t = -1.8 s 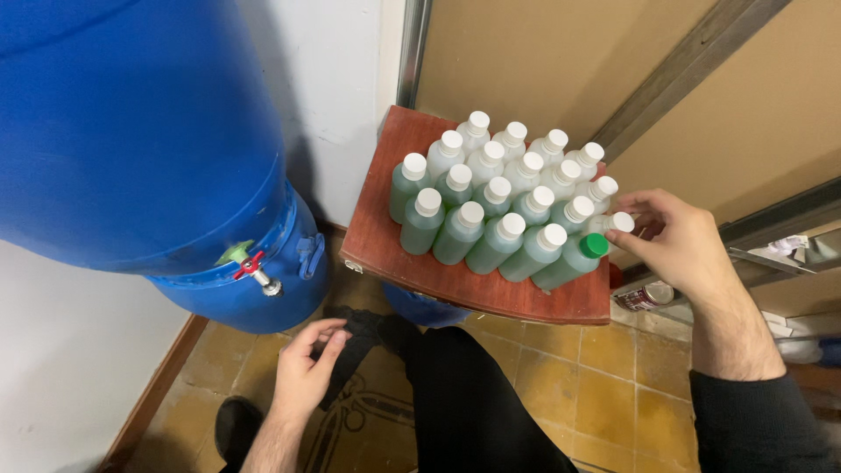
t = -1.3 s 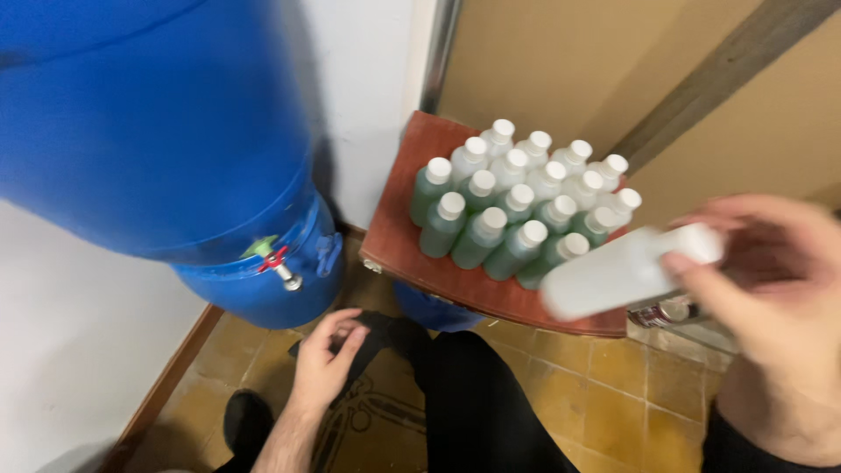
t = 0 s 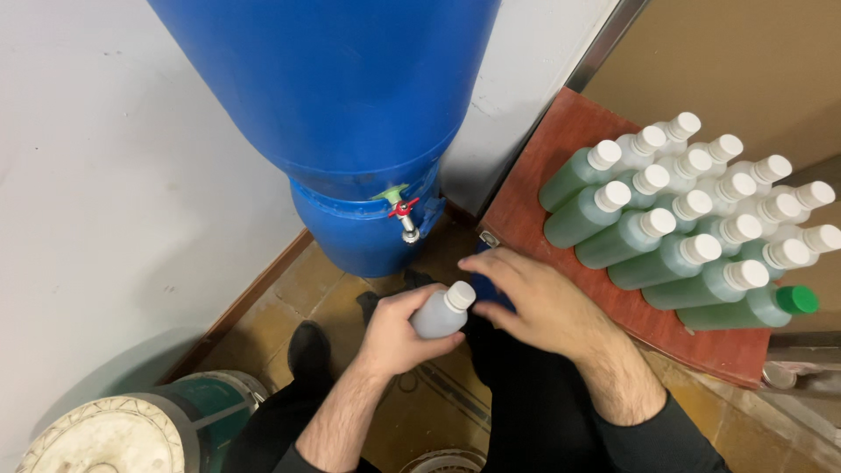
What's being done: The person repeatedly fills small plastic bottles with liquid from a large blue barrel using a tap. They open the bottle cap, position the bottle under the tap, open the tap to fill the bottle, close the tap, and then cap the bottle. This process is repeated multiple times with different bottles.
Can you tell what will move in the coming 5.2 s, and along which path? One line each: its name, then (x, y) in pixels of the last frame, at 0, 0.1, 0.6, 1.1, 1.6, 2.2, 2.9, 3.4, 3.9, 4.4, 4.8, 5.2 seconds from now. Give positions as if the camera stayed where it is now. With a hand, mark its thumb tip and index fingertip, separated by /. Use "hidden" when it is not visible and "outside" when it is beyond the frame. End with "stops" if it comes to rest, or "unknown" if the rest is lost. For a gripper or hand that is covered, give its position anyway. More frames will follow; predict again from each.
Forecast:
small translucent plastic bottle: (438, 315) (444, 317) (441, 323) (428, 291) (412, 263) (402, 261) (406, 259) (409, 257) (410, 264) stops
white screw cap: (460, 296) (469, 300) (480, 295) (506, 282) (485, 272) hidden hidden (451, 259) (455, 263) stops
left hand: (463, 340)/(451, 293) (469, 343)/(457, 295) (463, 351)/(456, 302) (440, 316)/(430, 275) (434, 273)/(411, 247) (428, 262)/(401, 234) (433, 261)/(404, 233) (435, 263)/(408, 233) (436, 271)/(410, 246) stops
right hand: (476, 302)/(459, 258) (460, 329)/(453, 267) (477, 309)/(458, 289) (481, 282)/(471, 276) (456, 279)/(455, 260) (372, 219)/(418, 223) (394, 222)/(420, 212) (420, 251)/(428, 254) (439, 250)/(435, 243) (438, 262)/(438, 252) (437, 266)/(435, 257) (434, 267)/(432, 258)

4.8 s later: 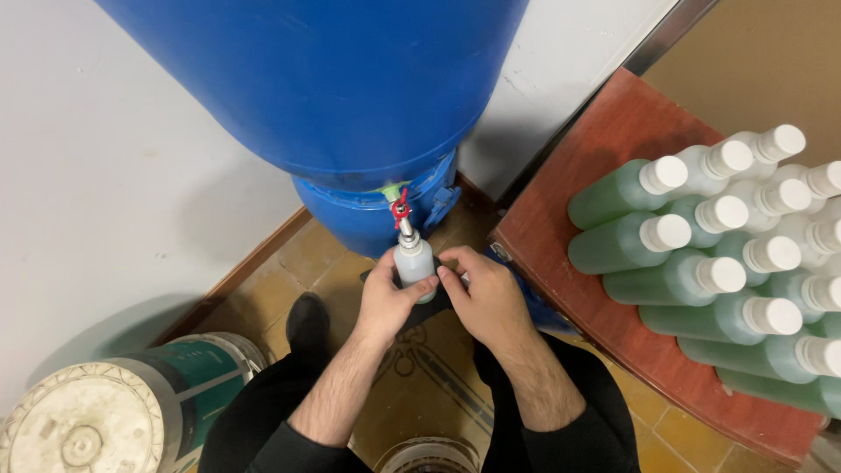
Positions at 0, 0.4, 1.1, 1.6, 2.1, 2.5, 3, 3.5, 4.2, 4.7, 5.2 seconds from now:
right hand: (444, 272)/(442, 261) (440, 272)/(439, 262) (441, 272)/(440, 263) (443, 261)/(435, 267) (429, 242)/(422, 229) (399, 226)/(385, 203) stops

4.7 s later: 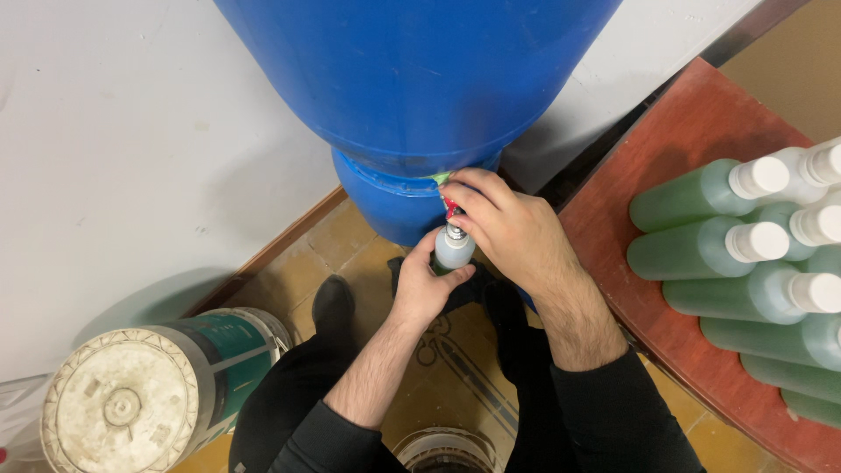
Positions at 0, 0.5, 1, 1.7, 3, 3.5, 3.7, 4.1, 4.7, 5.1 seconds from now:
small translucent plastic bottle: (453, 251) (453, 251) (453, 251) (451, 249) (448, 249) (453, 251) (451, 257) (464, 280) (463, 300) (459, 294)
white screw cap: hidden hidden hidden hidden hidden hidden hidden (513, 291) (482, 299) (476, 290)
left hand: (478, 268)/(455, 225) (478, 268)/(454, 225) (478, 268)/(455, 226) (475, 267)/(454, 224) (475, 267)/(454, 224) (476, 270)/(456, 229) (474, 275)/(456, 235) (484, 307)/(470, 257) (484, 326)/(479, 270) (487, 322)/(475, 265)
right hand: (449, 216)/(442, 186) (449, 215)/(442, 187) (449, 215)/(443, 190) (448, 216)/(444, 190) (438, 210)/(449, 189) (469, 214)/(463, 198) (489, 234)/(485, 219) (486, 296)/(504, 256) (460, 311)/(471, 282) (467, 304)/(478, 274)

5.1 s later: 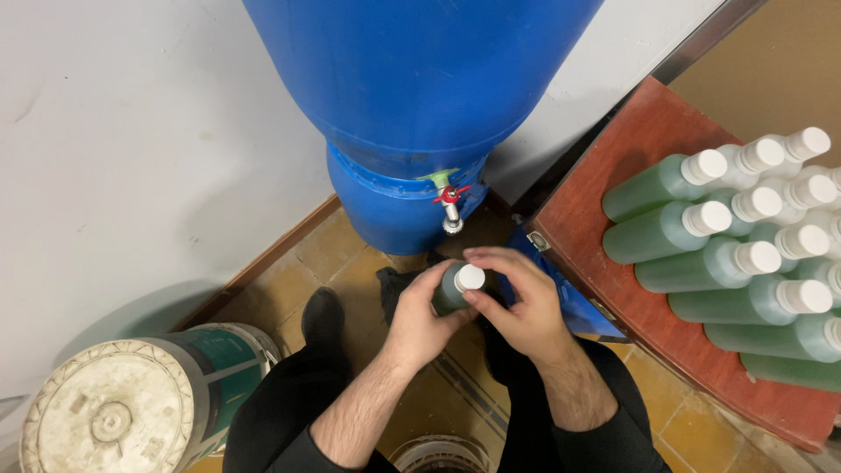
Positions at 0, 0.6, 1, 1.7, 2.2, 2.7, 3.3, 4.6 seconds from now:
small translucent plastic bottle: (452, 288) (450, 284) (452, 283) (456, 289) (460, 290) (510, 320) outside outside
white screw cap: (470, 277) (468, 274) (464, 271) (473, 279) (478, 278) (538, 313) outside outside
left hand: (479, 312)/(466, 260) (479, 307)/(464, 257) (478, 305)/(462, 254) (476, 311)/(465, 259) (476, 314)/(464, 263) (510, 354)/(502, 281) (489, 319)/(501, 301) (489, 317)/(497, 310)
right hand: (463, 291)/(472, 263) (466, 284)/(469, 262) (483, 278)/(474, 251) (462, 291)/(465, 260) (465, 288)/(481, 261) (512, 319)/(532, 287) outside outside

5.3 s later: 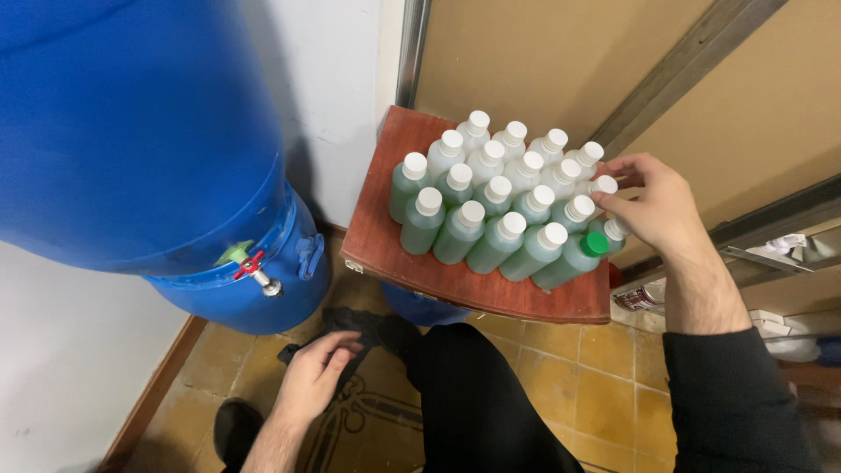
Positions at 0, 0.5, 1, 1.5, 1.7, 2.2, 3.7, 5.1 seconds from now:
small translucent plastic bottle: (587, 196) (652, 172) (427, 343) (342, 344) (341, 347) (334, 345) (325, 338) (285, 309)
white screw cap: (606, 185) (704, 156) (445, 289) (390, 308) (372, 314) (334, 328) (298, 321) (254, 301)
left hand: (347, 348)/(359, 336) (346, 345)/(359, 334) (353, 345)/(358, 327) (366, 359)/(341, 320) (364, 363)/(341, 322) (361, 365)/(339, 322) (357, 355)/(328, 320) (308, 310)/(280, 296)
right hand: (595, 194)/(608, 170) (664, 174)/(703, 148) (449, 303)/(460, 254) (322, 310)/(352, 309) (335, 308)/(345, 301) (341, 340)/(328, 290) (329, 345)/(326, 292) (235, 286)/(284, 266)

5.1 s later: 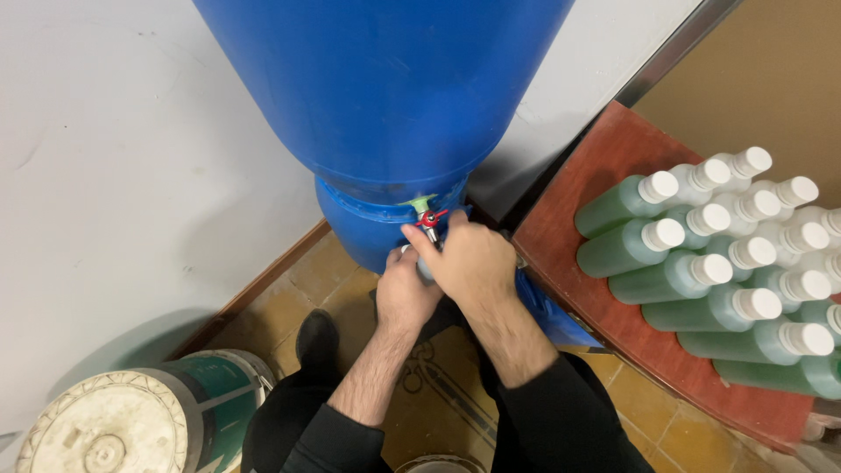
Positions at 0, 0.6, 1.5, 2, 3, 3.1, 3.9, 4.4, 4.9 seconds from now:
right hand: (411, 232)/(453, 230) (424, 228)/(448, 216) (475, 251)/(463, 230) (485, 255)/(462, 231) (490, 255)/(463, 232) (489, 256)/(463, 233) (486, 258)/(462, 237) (430, 243)/(421, 220) (430, 235)/(422, 214)

